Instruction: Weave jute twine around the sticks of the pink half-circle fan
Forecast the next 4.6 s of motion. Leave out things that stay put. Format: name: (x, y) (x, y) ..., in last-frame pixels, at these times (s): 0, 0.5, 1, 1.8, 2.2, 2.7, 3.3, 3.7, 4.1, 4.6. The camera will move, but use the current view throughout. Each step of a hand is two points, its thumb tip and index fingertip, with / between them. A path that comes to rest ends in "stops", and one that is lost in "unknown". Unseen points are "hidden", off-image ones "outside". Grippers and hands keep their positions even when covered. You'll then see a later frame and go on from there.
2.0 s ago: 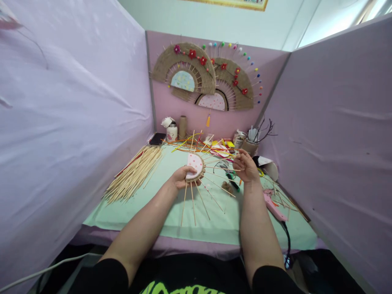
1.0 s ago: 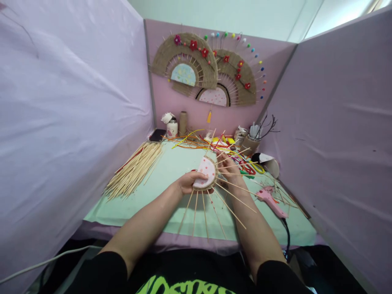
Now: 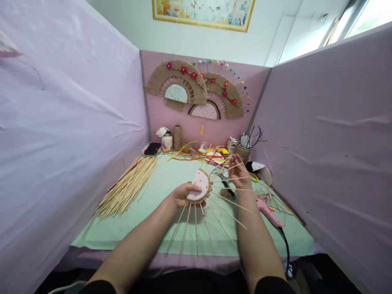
pink half-circle fan with sticks: (200, 186) (200, 188) (202, 189) (206, 195) (207, 197) (207, 201) (209, 202) (206, 195) (198, 183) (197, 179)
small bundle of jute twine: (225, 194) hidden hidden (233, 196) (232, 195) (230, 194) stops
left hand: (201, 191)/(210, 185) (202, 193)/(209, 191) (203, 193)/(211, 188) (206, 200)/(215, 196) (207, 203)/(216, 199) (209, 208)/(216, 186) (210, 210)/(218, 186) (208, 202)/(211, 178) (203, 187)/(197, 165) (201, 183)/(192, 160)
right hand: (233, 160)/(238, 155) (202, 167)/(203, 159) (216, 161)/(218, 156) (251, 157)/(252, 155) (216, 164)/(215, 156) (208, 166)/(208, 159) (239, 158)/(238, 155) (242, 157)/(238, 157) (217, 172)/(218, 173) (214, 181)/(216, 182)

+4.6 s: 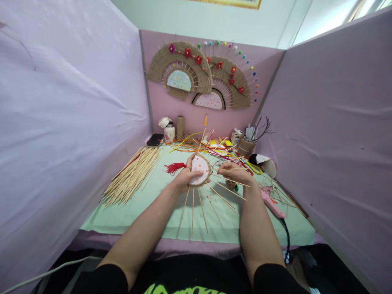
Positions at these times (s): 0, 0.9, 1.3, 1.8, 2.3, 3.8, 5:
pink half-circle fan with sticks: (200, 170) (198, 168) (198, 170) (200, 171) (203, 177) (193, 168) (187, 162)
left hand: (205, 174)/(195, 151) (200, 165)/(197, 153) (199, 170)/(200, 155) (201, 171)/(197, 150) (206, 178)/(206, 157) (194, 165)/(193, 155) (187, 158)/(184, 151)
right hand: (218, 172)/(219, 173) (218, 170)/(219, 171) (221, 170)/(224, 172) (228, 165)/(228, 165) (253, 149)/(247, 150) (220, 169)/(220, 171) (204, 178)/(203, 182)

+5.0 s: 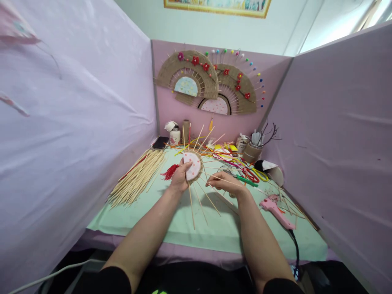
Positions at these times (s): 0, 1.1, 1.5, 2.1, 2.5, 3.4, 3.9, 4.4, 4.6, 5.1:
pink half-circle fan with sticks: (192, 166) (193, 167) (198, 170) (187, 164) (188, 164) (188, 164) (187, 164) (179, 161) (180, 162) (183, 162)
small bundle of jute twine: (233, 194) (233, 191) (235, 190) (233, 191) hidden hidden (234, 187) (226, 192) (225, 192) (221, 193)
left hand: (193, 162)/(190, 155) (193, 163)/(190, 154) (200, 166)/(194, 155) (188, 159)/(183, 154) (189, 159)/(191, 156) (192, 162)/(190, 157) (192, 161)/(186, 155) (183, 158)/(179, 154) (184, 159)/(182, 155) (188, 163)/(187, 157)
right hand: (209, 183)/(208, 187) (227, 171)/(228, 173) (248, 158)/(244, 160) (214, 173)/(213, 174) (205, 180)/(204, 182) (208, 181)/(207, 183) (238, 158)/(237, 159) (206, 178)/(204, 179) (194, 188)/(192, 191) (195, 186)/(194, 189)

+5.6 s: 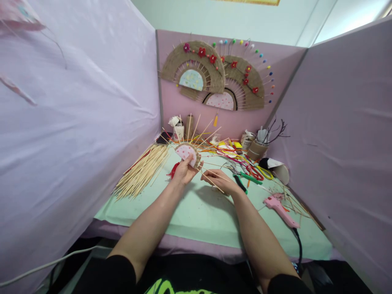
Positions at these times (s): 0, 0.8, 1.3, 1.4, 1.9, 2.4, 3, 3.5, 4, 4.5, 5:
pink half-circle fan with sticks: (187, 154) (182, 152) (180, 152) (179, 153) (181, 152) (186, 152) (184, 151) (179, 149) (177, 151) (195, 155) (195, 156)
small bundle of jute twine: (220, 189) (225, 190) (229, 184) (228, 186) hidden hidden hidden (225, 180) stops
left hand: (193, 154)/(193, 153) (189, 151)/(186, 149) (187, 151)/(181, 148) (186, 151)/(181, 148) (188, 154)/(187, 148) (194, 154)/(191, 149) (194, 154)/(191, 152) (191, 152)/(184, 149) (187, 151)/(183, 149) (202, 158)/(202, 157) (205, 161)/(203, 160)
right hand: (204, 178)/(203, 182) (213, 172)/(212, 174) (228, 158)/(228, 158) (225, 160)/(225, 160) (198, 182)/(199, 185) (199, 179)/(200, 183) (201, 179)/(201, 182) (226, 159)/(227, 159) (202, 181)/(199, 180) (207, 172)/(208, 177) (221, 159)/(220, 162)

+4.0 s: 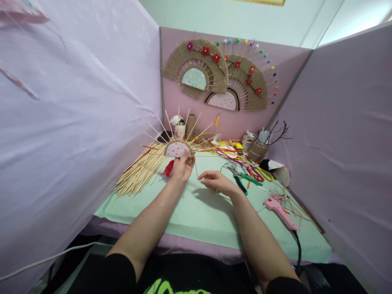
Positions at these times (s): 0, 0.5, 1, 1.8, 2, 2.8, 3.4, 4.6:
pink half-circle fan with sticks: (178, 150) (196, 155) (197, 156) (191, 154) (187, 154) (186, 154) (208, 163) (192, 153)
small bundle of jute twine: (225, 181) (225, 181) (225, 181) (225, 179) (225, 180) (234, 184) stops
left hand: (188, 150)/(185, 149) (203, 158)/(203, 157) (206, 161)/(204, 159) (201, 158)/(197, 156) (197, 156)/(193, 154) (196, 157)/(192, 154) (212, 169)/(212, 167) (200, 159)/(199, 156)
right hand: (202, 181)/(200, 180) (208, 172)/(208, 177) (222, 159)/(221, 163) (221, 161)/(221, 163) (222, 163)/(222, 164) (231, 160)/(233, 157) (226, 159)/(226, 161) (231, 159)/(232, 159)

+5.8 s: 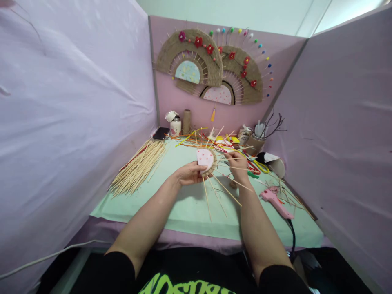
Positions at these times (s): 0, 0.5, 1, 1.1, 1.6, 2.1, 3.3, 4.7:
pink half-circle fan with sticks: (206, 160) (202, 155) (204, 154) (204, 154) (199, 152) (188, 148) (204, 164) (196, 160)
small bundle of jute twine: (233, 184) (234, 183) (233, 185) (233, 185) (234, 184) (235, 183) (233, 182) (236, 176)
left hand: (209, 167)/(209, 164) (205, 165)/(208, 159) (207, 161)/(206, 159) (207, 161)/(207, 159) (204, 158)/(203, 156) (194, 152)/(191, 150) (208, 168)/(213, 166) (199, 162)/(207, 160)
right hand: (225, 153)/(225, 155) (225, 152)/(225, 154) (226, 152)/(225, 155) (226, 151)/(226, 154) (226, 152)/(226, 154) (231, 152)/(233, 150) (228, 151)/(227, 154) (247, 149)/(247, 148)

